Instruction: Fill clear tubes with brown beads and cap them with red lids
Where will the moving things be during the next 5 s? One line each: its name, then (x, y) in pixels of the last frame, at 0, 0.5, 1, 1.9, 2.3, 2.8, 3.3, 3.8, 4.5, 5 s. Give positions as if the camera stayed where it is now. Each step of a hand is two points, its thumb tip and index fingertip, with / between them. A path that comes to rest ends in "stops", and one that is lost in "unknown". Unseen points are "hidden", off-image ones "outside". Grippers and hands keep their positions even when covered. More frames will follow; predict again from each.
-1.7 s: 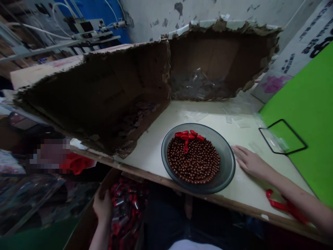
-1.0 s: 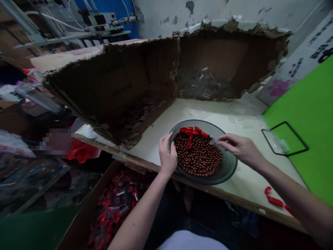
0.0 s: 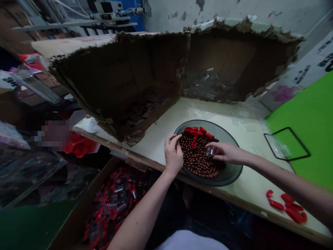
clear plastic tube: (210, 151) (197, 154) (199, 150) (217, 143) (206, 144) (186, 135) (200, 141) (206, 145) (208, 149) (213, 153)
red lid: (195, 142) (195, 142) (195, 142) hidden hidden (196, 139) (214, 134) (214, 138) (215, 141) (221, 146)
left hand: (177, 143)/(182, 136) (177, 143)/(183, 137) (182, 142)/(186, 135) (219, 151)/(216, 140) (206, 149)/(204, 140) (186, 134)/(183, 131) (202, 145)/(200, 140) (210, 147)/(207, 141) (213, 148)/(210, 143) (218, 150)/(216, 147)
right hand: (212, 157)/(206, 149) (199, 153)/(199, 156) (202, 152)/(196, 147) (221, 150)/(215, 137) (219, 148)/(218, 146) (192, 145)/(197, 145) (210, 138)/(208, 133) (217, 141)/(211, 135) (220, 144)/(213, 138) (227, 139)/(215, 136)

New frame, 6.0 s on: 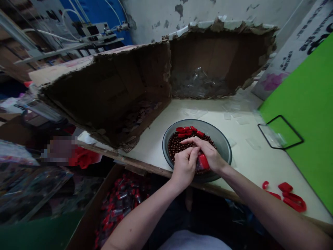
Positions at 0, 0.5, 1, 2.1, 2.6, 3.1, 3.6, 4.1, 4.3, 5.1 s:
clear plastic tube: hidden hidden hidden hidden (181, 147) (189, 135) (194, 138) (195, 133) (195, 134) (172, 136)
left hand: (198, 148)/(199, 159) (102, 216)/(108, 220) (112, 204)/(109, 201) (174, 141)/(176, 135) (171, 141)/(174, 134) (190, 143)/(189, 131) (193, 149)/(194, 132) (194, 140)/(193, 131) (198, 139)/(197, 132) (173, 139)/(171, 136)

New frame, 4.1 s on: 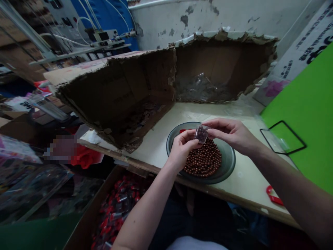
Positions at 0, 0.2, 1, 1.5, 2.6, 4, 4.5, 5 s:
clear plastic tube: (201, 135) (202, 135) (178, 137) (192, 144) (195, 146) (200, 158) (207, 162) (130, 172)
red lid: hidden hidden (199, 131) (196, 135) (198, 142) (206, 155) (212, 159) (134, 167)
left hand: (200, 141)/(200, 133) (205, 140)/(203, 134) (180, 140)/(177, 137) (195, 145)/(196, 142) (192, 146)/(196, 142) (200, 149)/(204, 152) (204, 147)/(207, 160) (128, 166)/(128, 167)
right hand: (209, 132)/(203, 125) (209, 133)/(202, 127) (203, 135)/(204, 135) (197, 138)/(191, 132) (202, 146)/(194, 137) (205, 127)/(199, 128) (206, 131)/(193, 136) (240, 138)/(236, 134)

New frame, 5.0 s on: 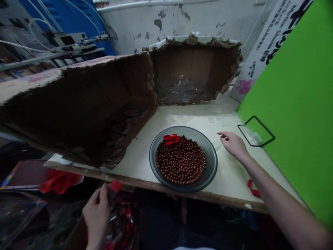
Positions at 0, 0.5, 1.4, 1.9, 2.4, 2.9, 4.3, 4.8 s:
clear plastic tube: hidden (217, 134) (177, 154) (187, 152) (173, 162) (176, 151) (139, 148) (155, 152)
clear plastic tube: hidden (214, 134) (169, 154) (167, 147) hidden hidden (166, 145) (166, 145)
left hand: (107, 187)/(109, 187) (112, 195)/(108, 189) (171, 153)/(172, 153) (161, 148)/(161, 147) (166, 138)/(163, 134) (169, 161)/(174, 145) (141, 150)/(139, 144) (156, 159)/(157, 145)
right hand: (221, 138)/(216, 134) (212, 139)/(212, 132) (177, 156)/(175, 155) (192, 153)/(190, 152) (177, 165)/(175, 167) (178, 156)/(175, 149) (172, 139)/(170, 138) (176, 145)/(177, 143)

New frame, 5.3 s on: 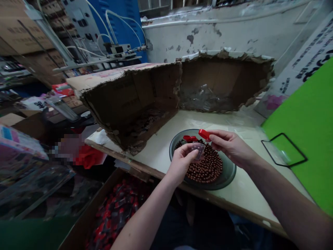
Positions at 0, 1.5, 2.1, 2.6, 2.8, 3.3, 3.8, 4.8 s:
clear plastic tube: (198, 150) (211, 175) (170, 166) hidden hidden hidden hidden hidden
red lid: (204, 134) (217, 174) (176, 165) hidden hidden hidden hidden hidden
clear plastic tube: (256, 156) (256, 156) (248, 149) (242, 144) (240, 143) (215, 152) (193, 160) (194, 147)
left hand: (200, 150)/(201, 146) (210, 159)/(205, 175) (169, 158)/(168, 170) unknown
right hand: (210, 137)/(203, 132) (207, 138)/(189, 139) (236, 133)/(222, 135) (251, 149)/(253, 145) (232, 144)/(236, 138) (202, 148)/(200, 149) (195, 163)/(191, 161) (201, 145)/(195, 143)

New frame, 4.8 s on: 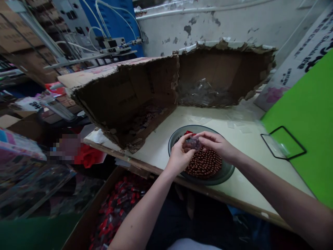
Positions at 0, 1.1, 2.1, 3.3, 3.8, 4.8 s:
clear plastic tube: (192, 144) (199, 142) (202, 142) (173, 141) (189, 144) (194, 151)
red lid: hidden hidden hidden (191, 134) (194, 140) (199, 147)
left hand: (197, 151)/(193, 134) (200, 151)/(200, 139) (204, 147)/(203, 137) (174, 143)/(174, 140) (191, 146)/(191, 141) (197, 150)/(199, 146)
right hand: (199, 141)/(194, 139) (203, 145)/(199, 139) (209, 139)/(203, 131) (191, 135)/(191, 134) (199, 140)/(191, 137) (204, 152)/(197, 140)

